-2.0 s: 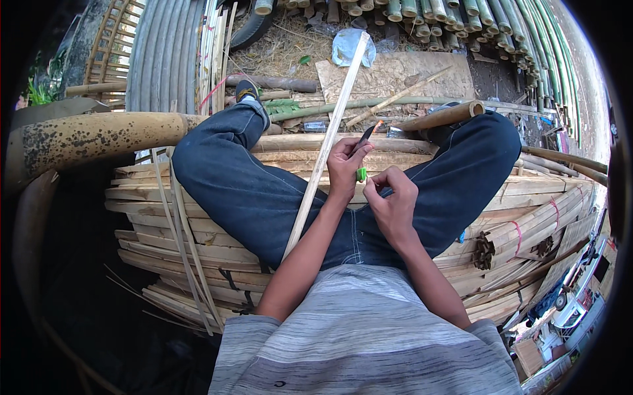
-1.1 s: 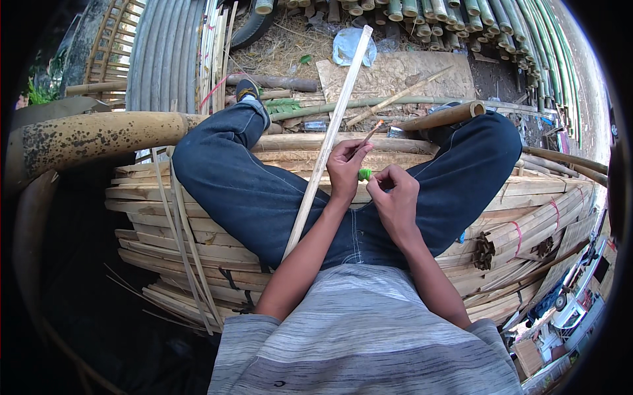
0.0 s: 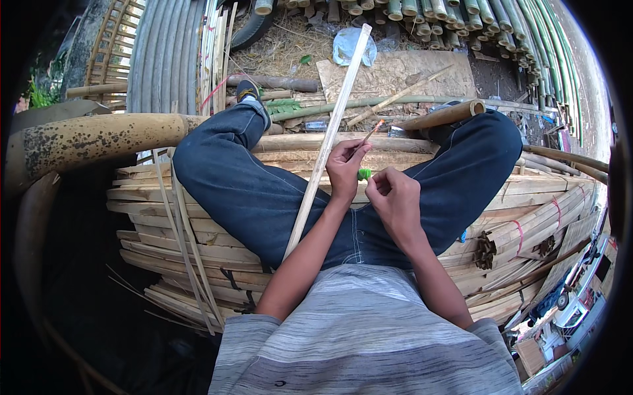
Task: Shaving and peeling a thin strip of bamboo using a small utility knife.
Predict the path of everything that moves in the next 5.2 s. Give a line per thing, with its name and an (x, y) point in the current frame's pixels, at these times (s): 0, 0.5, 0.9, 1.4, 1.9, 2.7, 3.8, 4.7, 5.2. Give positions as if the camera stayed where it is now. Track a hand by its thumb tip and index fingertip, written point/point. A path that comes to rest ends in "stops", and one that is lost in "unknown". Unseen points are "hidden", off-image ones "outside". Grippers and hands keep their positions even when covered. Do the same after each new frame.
green utility knife: (365, 174) (367, 176) (366, 174) (368, 176) (369, 175) (357, 176) (332, 172) (242, 122) (255, 106)
dark flat knife blade: (363, 142) (368, 146) (368, 145) (368, 144) (368, 144) (367, 144) (336, 113) (301, 141) (315, 136)
right hand: (373, 182)/(379, 182) (375, 181)/(380, 182) (378, 181)/(382, 178) (376, 180)/(380, 179) (378, 180)/(382, 178) (375, 154)/(385, 139) (354, 96)/(348, 103) (308, 122)/(307, 126) (321, 112)/(325, 125)

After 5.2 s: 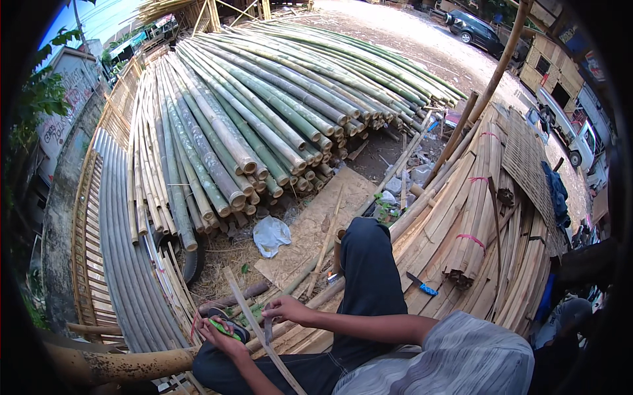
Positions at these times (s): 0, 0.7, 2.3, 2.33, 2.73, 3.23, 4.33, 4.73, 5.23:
green utility knife: (224, 329) (219, 264) (235, 261) (235, 261) (233, 260) (234, 260) (233, 259) (229, 259) (227, 257)
dark flat knife blade: (268, 328) (240, 244) (236, 247) (236, 247) (237, 248) (234, 250) hidden hidden hidden
left hand: (204, 322)/(205, 319) (218, 264)/(213, 260) (239, 261)/(228, 258) (239, 261)/(228, 258) (238, 260)/(228, 258) (237, 261)/(227, 259) (233, 259)/(224, 257) (220, 259)/(220, 259) (218, 258)/(216, 255)
right hand: (260, 314)/(269, 318) (238, 241)/(240, 237) (243, 241)/(242, 236) (243, 242)/(242, 237) (244, 248)/(242, 242) (242, 254)/(241, 246) (250, 265)/(252, 259) stops

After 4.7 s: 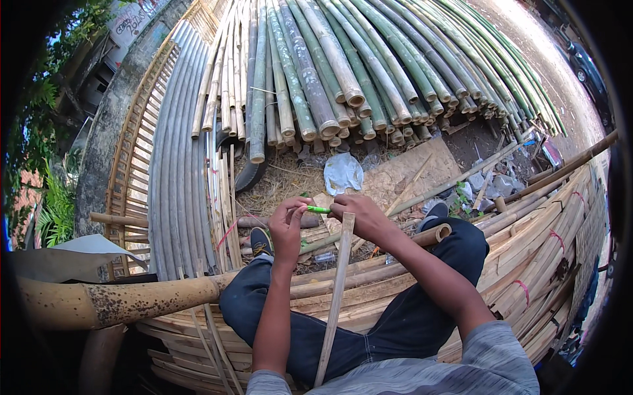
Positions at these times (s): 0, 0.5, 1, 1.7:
left hand: (304, 206)/(304, 205) (304, 205)/(302, 200) (311, 213)/(311, 208) (316, 219)/(316, 214)
right hand: (333, 217)/(337, 213) (334, 217)/(337, 213) (356, 182)/(352, 174) (350, 218)/(344, 206)

